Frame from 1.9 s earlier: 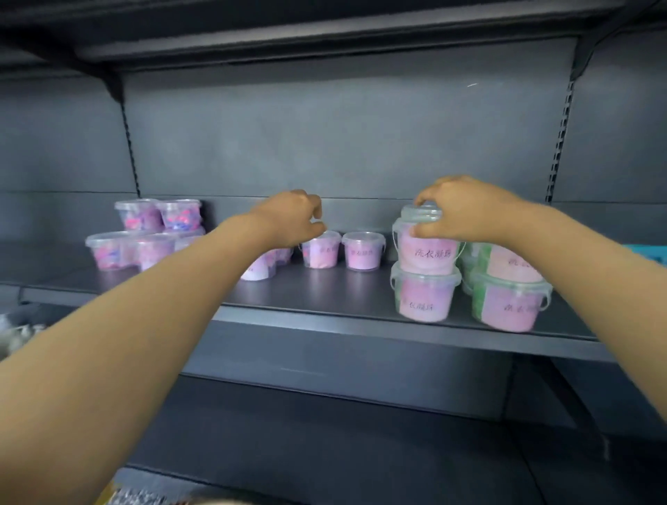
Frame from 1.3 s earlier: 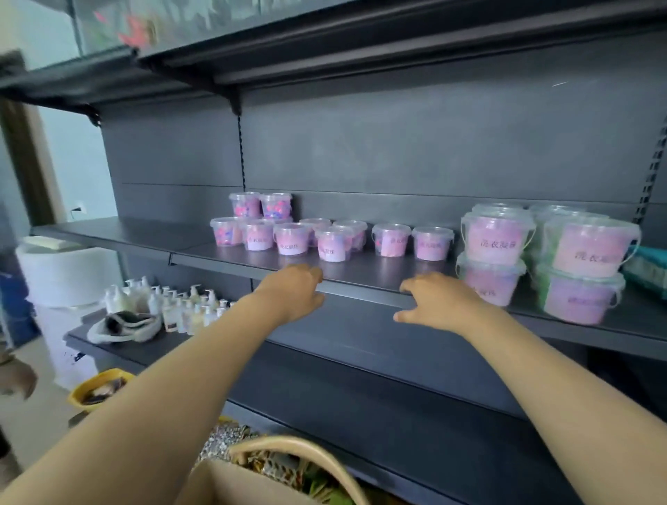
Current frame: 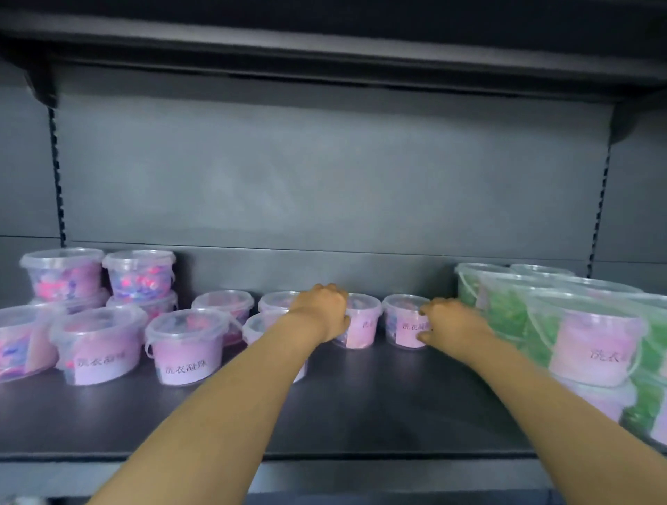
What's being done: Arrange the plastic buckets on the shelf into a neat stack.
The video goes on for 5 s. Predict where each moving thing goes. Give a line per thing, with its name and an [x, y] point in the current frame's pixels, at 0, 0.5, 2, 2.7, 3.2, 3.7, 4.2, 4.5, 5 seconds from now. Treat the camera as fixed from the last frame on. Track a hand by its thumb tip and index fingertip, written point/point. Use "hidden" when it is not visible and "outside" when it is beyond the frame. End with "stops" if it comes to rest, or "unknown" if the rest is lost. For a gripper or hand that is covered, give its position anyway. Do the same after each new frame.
clear bucket of pink and blue laundry pods: [359, 321] [357, 320] [368, 357] [310, 336] [213, 270] [224, 280] stops
clear bucket of pink and blue laundry pods: [406, 320] [407, 321] [432, 349] [397, 313] [303, 276] [292, 280] [283, 278] stops
left hand: [345, 312]/[337, 299] [371, 320]/[363, 302] [385, 368]/[339, 324] [323, 334]/[267, 284] [214, 266]/[186, 233] [222, 284]/[200, 258] [208, 286]/[192, 267] [198, 291]/[197, 283] [200, 338]/[205, 322]
right hand: [418, 332]/[419, 310] [410, 325]/[406, 303] [424, 358]/[451, 323] [398, 313]/[430, 271] [294, 273]/[335, 241] [284, 279]/[320, 257] [286, 286]/[312, 261] [281, 287]/[292, 281] [249, 334]/[263, 328]

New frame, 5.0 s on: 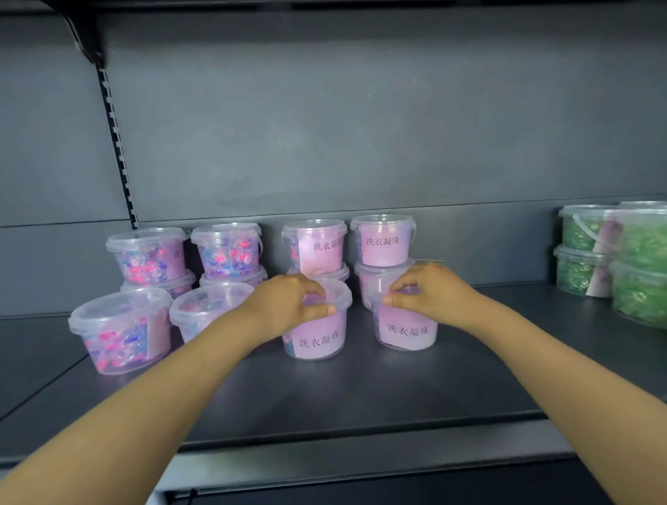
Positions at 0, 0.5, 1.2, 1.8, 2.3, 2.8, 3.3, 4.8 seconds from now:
clear bucket of pink and blue laundry pods: [211, 314] [211, 314] [211, 314] [211, 314] [211, 314] [211, 328] [199, 333] [205, 327]
left hand: [334, 308]/[326, 292] [324, 314]/[328, 294] [228, 419]/[216, 400] outside [94, 314]/[104, 296] [119, 326]/[146, 308] [87, 326]/[119, 312] [97, 314]/[118, 307]
right hand: [383, 299]/[388, 293] [399, 305]/[388, 294] [392, 385]/[388, 346] [223, 407]/[250, 366] [197, 329]/[219, 300] [182, 328]/[212, 306] [152, 316]/[181, 315] [164, 309]/[177, 306]

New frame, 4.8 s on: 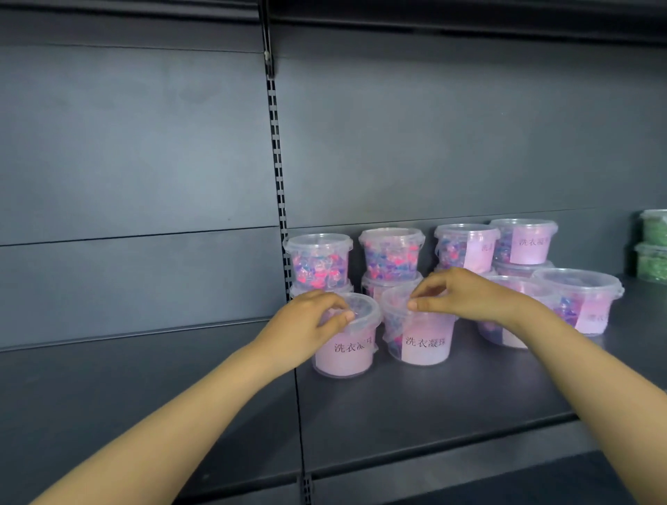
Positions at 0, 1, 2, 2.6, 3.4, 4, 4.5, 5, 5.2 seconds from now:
left hand: [351, 315]/[350, 308] [326, 257]/[333, 247] [317, 256]/[327, 244] [325, 253]/[329, 242] [320, 258]/[311, 232] [329, 276]/[304, 263] [333, 286]/[311, 270] [333, 291]/[317, 271] [334, 284]/[322, 270]
right hand: [407, 307]/[407, 305] [380, 245]/[386, 236] [396, 243]/[385, 233] [380, 234]/[380, 237] [381, 238]/[389, 213] [382, 276]/[386, 259] [386, 289]/[385, 271] [400, 292]/[393, 275] [400, 279]/[394, 262]

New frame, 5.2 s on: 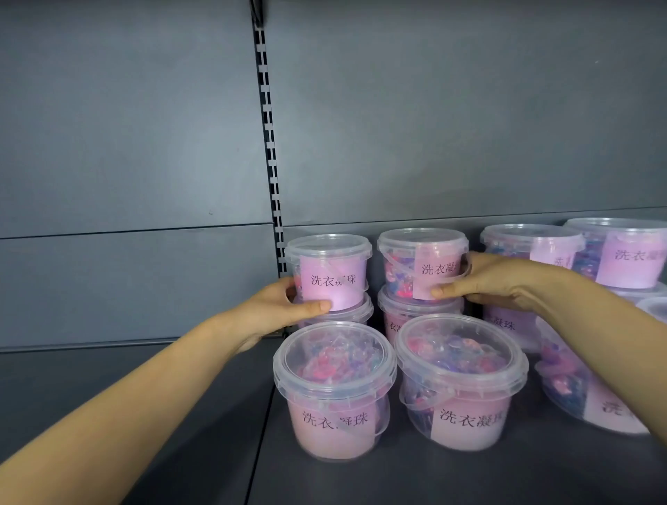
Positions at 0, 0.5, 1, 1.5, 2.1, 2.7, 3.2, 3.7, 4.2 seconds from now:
left hand: [332, 305]/[323, 282] [339, 310]/[325, 276] [337, 301]/[320, 273] [352, 306]/[319, 276] [310, 314]/[299, 315] [469, 382]/[436, 340] unknown
right hand: [425, 304]/[419, 277] [428, 320]/[414, 294] [425, 276]/[430, 252] [414, 285]/[435, 248] [484, 333]/[497, 299] outside unknown

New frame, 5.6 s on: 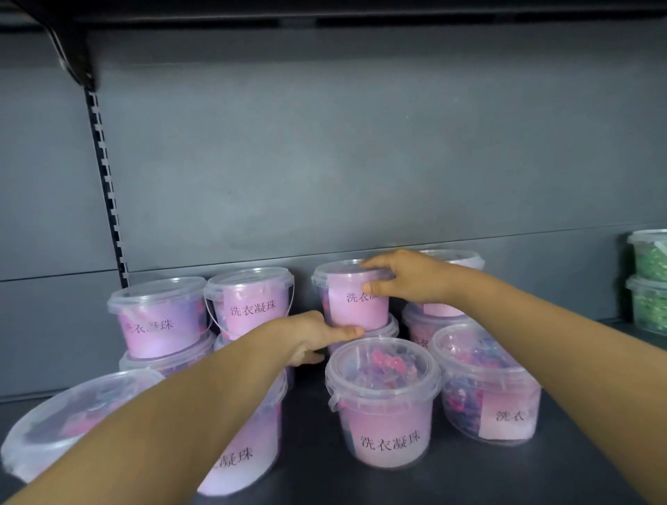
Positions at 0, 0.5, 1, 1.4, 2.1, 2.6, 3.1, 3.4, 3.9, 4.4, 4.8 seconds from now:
clear bucket of pink and blue laundry pods: [353, 296] [358, 295] [363, 296] [363, 294] [357, 295] [357, 290] [353, 292] [362, 293] [362, 292] [370, 296] [370, 296]
left hand: [370, 332]/[352, 330] [365, 335]/[356, 329] [372, 335]/[369, 317] [386, 334]/[358, 308] [364, 302]/[329, 292] [380, 306]/[344, 292] [376, 302]/[340, 288] [375, 314]/[339, 294] [363, 307]/[360, 302] [373, 321]/[351, 321] [406, 278]/[392, 278]
right hand: [361, 287]/[356, 260] [359, 288]/[361, 264] [367, 286]/[366, 264] [367, 285]/[365, 262] [370, 283]/[374, 256] [326, 340]/[346, 327] [360, 337]/[391, 326] [371, 335]/[391, 314] [468, 295]/[505, 309] [435, 324]/[433, 299] [445, 328]/[443, 298]

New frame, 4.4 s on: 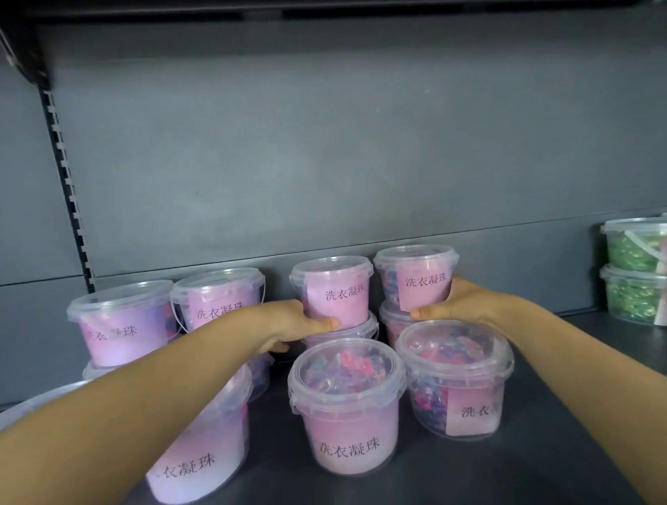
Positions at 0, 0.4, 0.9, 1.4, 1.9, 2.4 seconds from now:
left hand: [343, 320]/[323, 320] [373, 276]/[360, 276] [433, 274]/[420, 255] [411, 272]/[419, 250] [408, 269]/[416, 249] [404, 319]/[384, 284]
right hand: [406, 321]/[405, 295] [416, 324]/[415, 294] [420, 317]/[424, 292] [439, 321]/[431, 293] [446, 321]/[431, 288] [451, 322]/[443, 308]

